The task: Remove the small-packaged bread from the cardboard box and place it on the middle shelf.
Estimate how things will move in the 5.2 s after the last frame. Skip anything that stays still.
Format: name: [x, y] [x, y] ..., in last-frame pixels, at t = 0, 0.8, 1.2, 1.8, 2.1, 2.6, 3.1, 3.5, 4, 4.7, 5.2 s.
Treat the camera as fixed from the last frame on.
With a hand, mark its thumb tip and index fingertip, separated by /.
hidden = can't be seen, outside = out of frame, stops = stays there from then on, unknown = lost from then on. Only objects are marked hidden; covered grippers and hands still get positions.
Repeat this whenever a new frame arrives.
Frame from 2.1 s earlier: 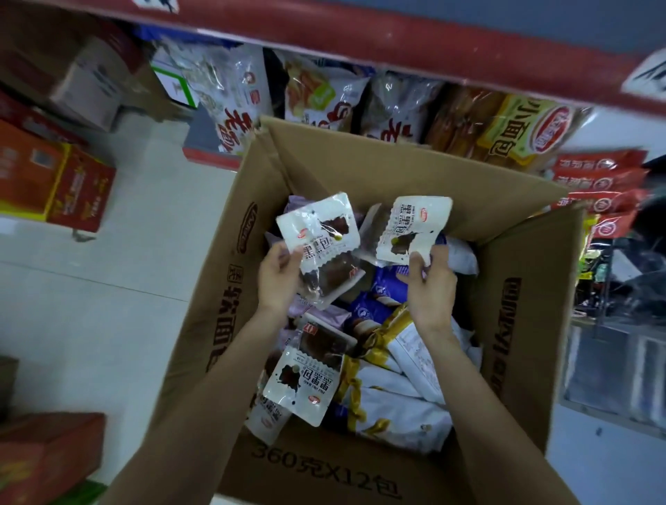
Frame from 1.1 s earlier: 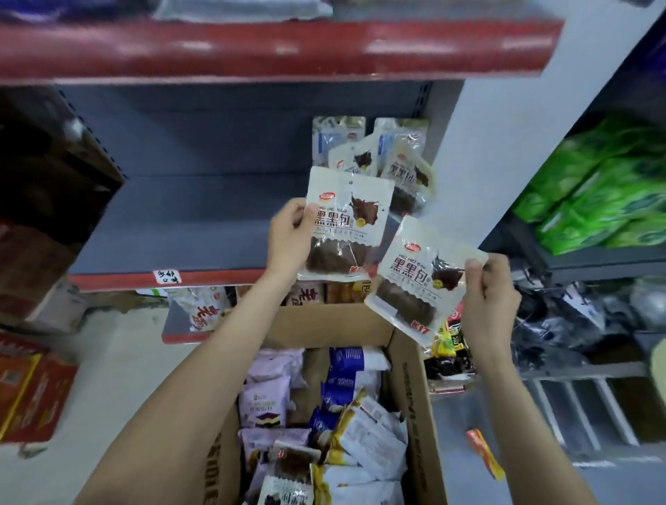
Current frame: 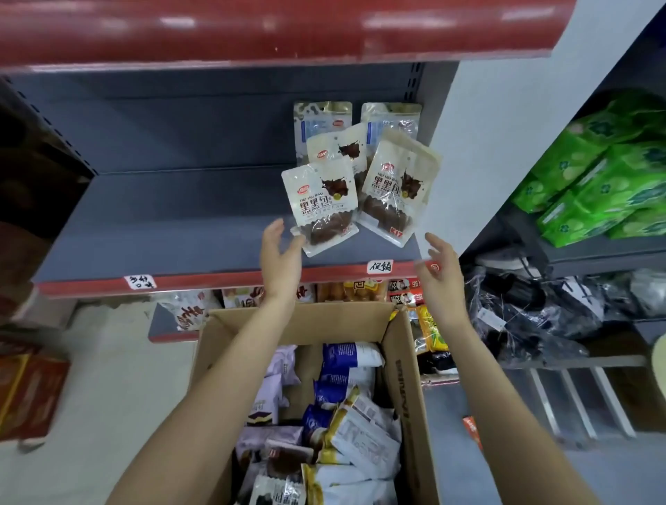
white chocolate-bread pouch: [281, 479] [281, 479] outside [262, 470] [271, 451] [394, 328] [405, 218] [405, 214] [408, 223] [402, 220] [402, 220]
white chocolate-bread pouch: outside outside outside [247, 482] [241, 442] [277, 334] [351, 233] [345, 230] [346, 228] [336, 228] [336, 228]
left hand: [301, 234]/[285, 218] outside/[235, 502] outside/[226, 503] outside/[235, 497] [226, 456]/[226, 452] [265, 304]/[265, 302] [352, 219]/[349, 220] [304, 235]/[340, 208] [336, 219]/[356, 174] [284, 426]/[278, 410] [323, 470]/[317, 432]
right hand: [416, 260]/[422, 234] [300, 473]/[292, 468] [268, 490]/[243, 485] [285, 447]/[289, 446] [305, 431]/[307, 427] [435, 311]/[437, 335] [433, 222]/[434, 217] [421, 241]/[436, 220] [418, 259]/[452, 223] [366, 431]/[359, 424] [342, 467]/[348, 412]

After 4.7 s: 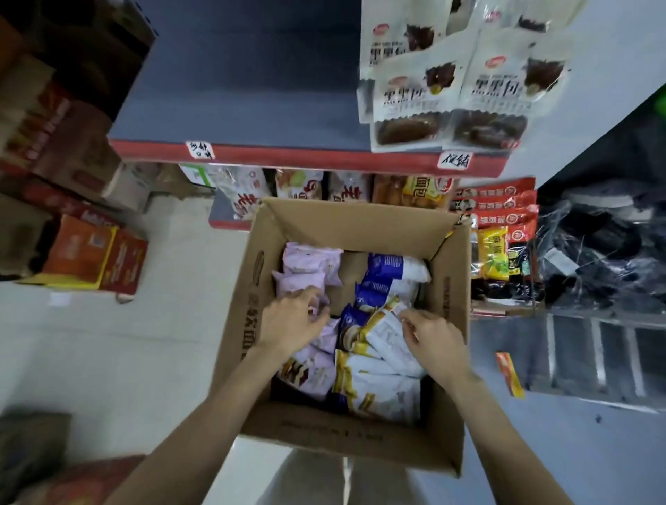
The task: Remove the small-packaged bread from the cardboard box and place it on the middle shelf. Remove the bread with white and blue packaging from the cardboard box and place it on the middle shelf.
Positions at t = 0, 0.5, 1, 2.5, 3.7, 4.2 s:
white and yellow toast packet: [391, 338] [391, 338] [390, 325] [409, 290] [248, 84] outside
white and yellow toast packet: [366, 350] [366, 350] [369, 349] [308, 297] [180, 113] [187, 46]
left hand: [327, 306]/[322, 292] [356, 356]/[354, 326] [354, 353]/[350, 344] [285, 280]/[279, 283] [170, 87]/[172, 92] [171, 1]/[173, 9]
right hand: [406, 326]/[400, 319] [374, 359]/[386, 315] [389, 362]/[395, 318] [438, 274]/[435, 267] [314, 143]/[302, 80] outside

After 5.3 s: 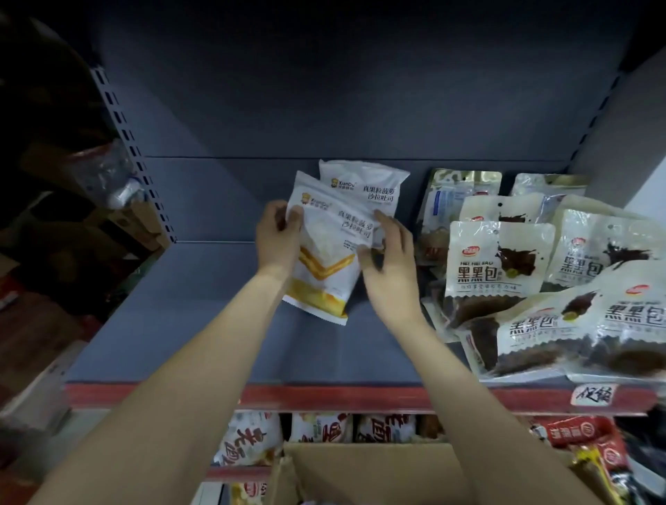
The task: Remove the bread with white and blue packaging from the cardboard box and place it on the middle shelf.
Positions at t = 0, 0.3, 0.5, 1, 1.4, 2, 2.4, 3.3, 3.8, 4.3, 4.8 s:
white and yellow toast packet: [328, 248] [389, 221] [386, 230] [396, 215] stops
white and yellow toast packet: outside outside outside outside outside outside outside outside outside [390, 270] [347, 242]
white and yellow toast packet: outside outside outside outside outside outside outside outside outside [214, 341] [256, 299]
left hand: [294, 207]/[294, 210] [352, 200]/[345, 179] [346, 220]/[337, 193] [392, 422]/[395, 417] outside outside outside outside outside [103, 323]/[136, 334] [198, 261]/[207, 263]
right hand: [363, 242]/[374, 207] [374, 287]/[379, 240] [371, 293]/[377, 250] outside outside outside outside outside outside [475, 221]/[457, 236] [362, 238]/[356, 191]

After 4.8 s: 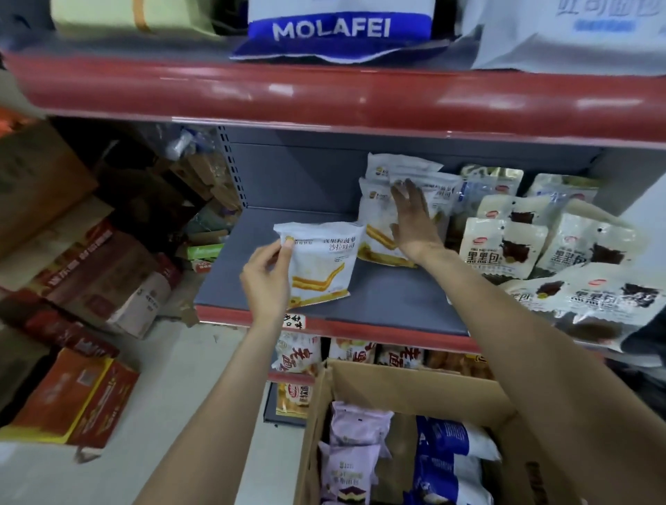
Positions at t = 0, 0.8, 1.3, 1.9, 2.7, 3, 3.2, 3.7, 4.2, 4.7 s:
white and yellow toast packet: [385, 224] [381, 207] stops
white and yellow toast packet: [317, 262] [412, 240] [411, 215] stops
white and yellow toast packet: outside outside outside outside outside [370, 474] [341, 424] [304, 344] [393, 258] [413, 275]
white and yellow toast packet: outside outside outside outside outside outside [474, 452] [396, 269] [367, 231] [367, 231]
left hand: [290, 240]/[293, 240] [386, 271]/[382, 251] outside/[404, 488] outside outside/[368, 497] [339, 475]/[335, 477] [303, 425]/[301, 420] [267, 347]/[270, 349] [352, 266]/[354, 263] [382, 286]/[368, 260]
right hand: [397, 222]/[396, 185] [414, 306]/[409, 280] outside outside outside [546, 504]/[545, 500] [527, 417]/[522, 402] [428, 246]/[412, 222] [400, 317]/[418, 267] [414, 334]/[422, 287]

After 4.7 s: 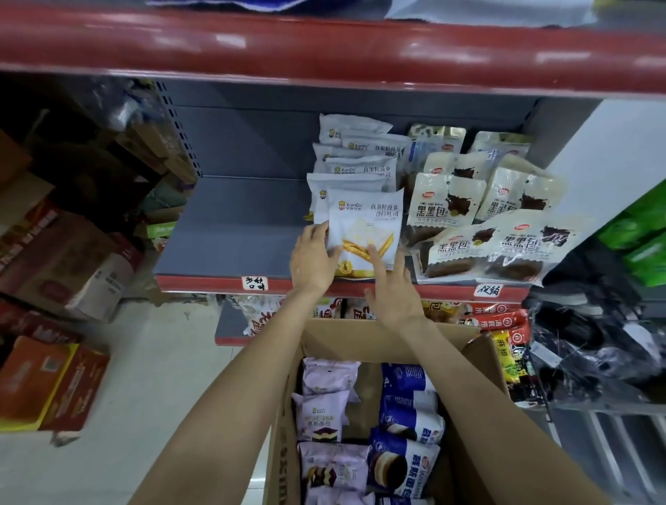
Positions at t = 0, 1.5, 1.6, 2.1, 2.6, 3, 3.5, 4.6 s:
white and blue bread packet: [412, 422] [412, 422] [412, 422] [416, 421] [384, 401] [307, 403] [203, 283] [281, 153]
white and blue bread packet: [402, 463] [402, 463] [405, 464] [416, 459] [476, 466] [458, 476] [306, 332] [274, 212]
left hand: [338, 244]/[325, 220] [387, 438]/[383, 405] [398, 434]/[401, 398] [410, 426]/[410, 402] [370, 410]/[350, 374] [285, 412]/[253, 384] [185, 299]/[170, 278] [250, 153]/[248, 154]
right hand: [368, 285]/[374, 242] [414, 478]/[434, 457] [410, 475]/[426, 457] [416, 463]/[423, 452] [489, 439]/[487, 432] [458, 432]/[478, 380] [324, 326]/[355, 292] [297, 201]/[329, 188]

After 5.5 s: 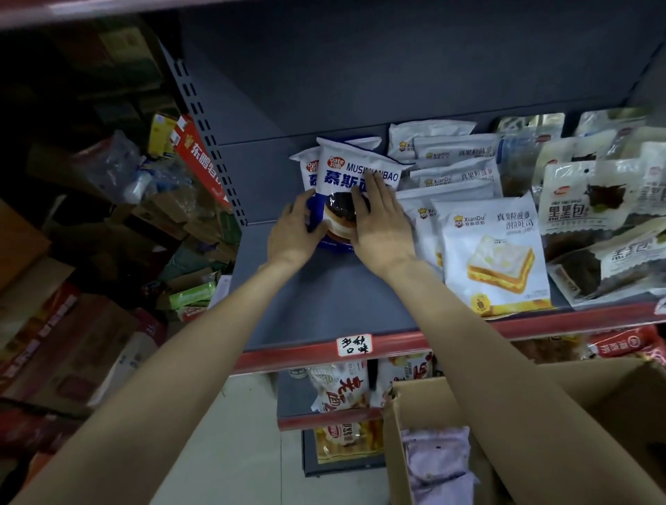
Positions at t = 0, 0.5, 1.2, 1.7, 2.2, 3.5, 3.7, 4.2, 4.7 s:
white and blue bread packet: [547, 436] [547, 436] [547, 436] [558, 446] [516, 449] [345, 329] [321, 258] [313, 224] [322, 206]
white and blue bread packet: [550, 472] [550, 472] [554, 480] [559, 503] [538, 489] [510, 376] [457, 306] [370, 250] [361, 261]
left hand: [327, 221]/[311, 190] [399, 332]/[407, 316] [551, 469]/[539, 433] [545, 469]/[540, 427] [516, 481]/[499, 434] [318, 381]/[272, 320] [303, 295]/[270, 259] [303, 250]/[286, 234] [307, 268]/[288, 250]
right hand: [359, 222]/[361, 183] [468, 415]/[452, 389] [583, 494]/[589, 482] [585, 501]/[600, 484] [574, 492]/[574, 469] [534, 376]/[555, 336] [469, 295]/[511, 264] [376, 241]/[438, 207] [408, 288]/[424, 258]

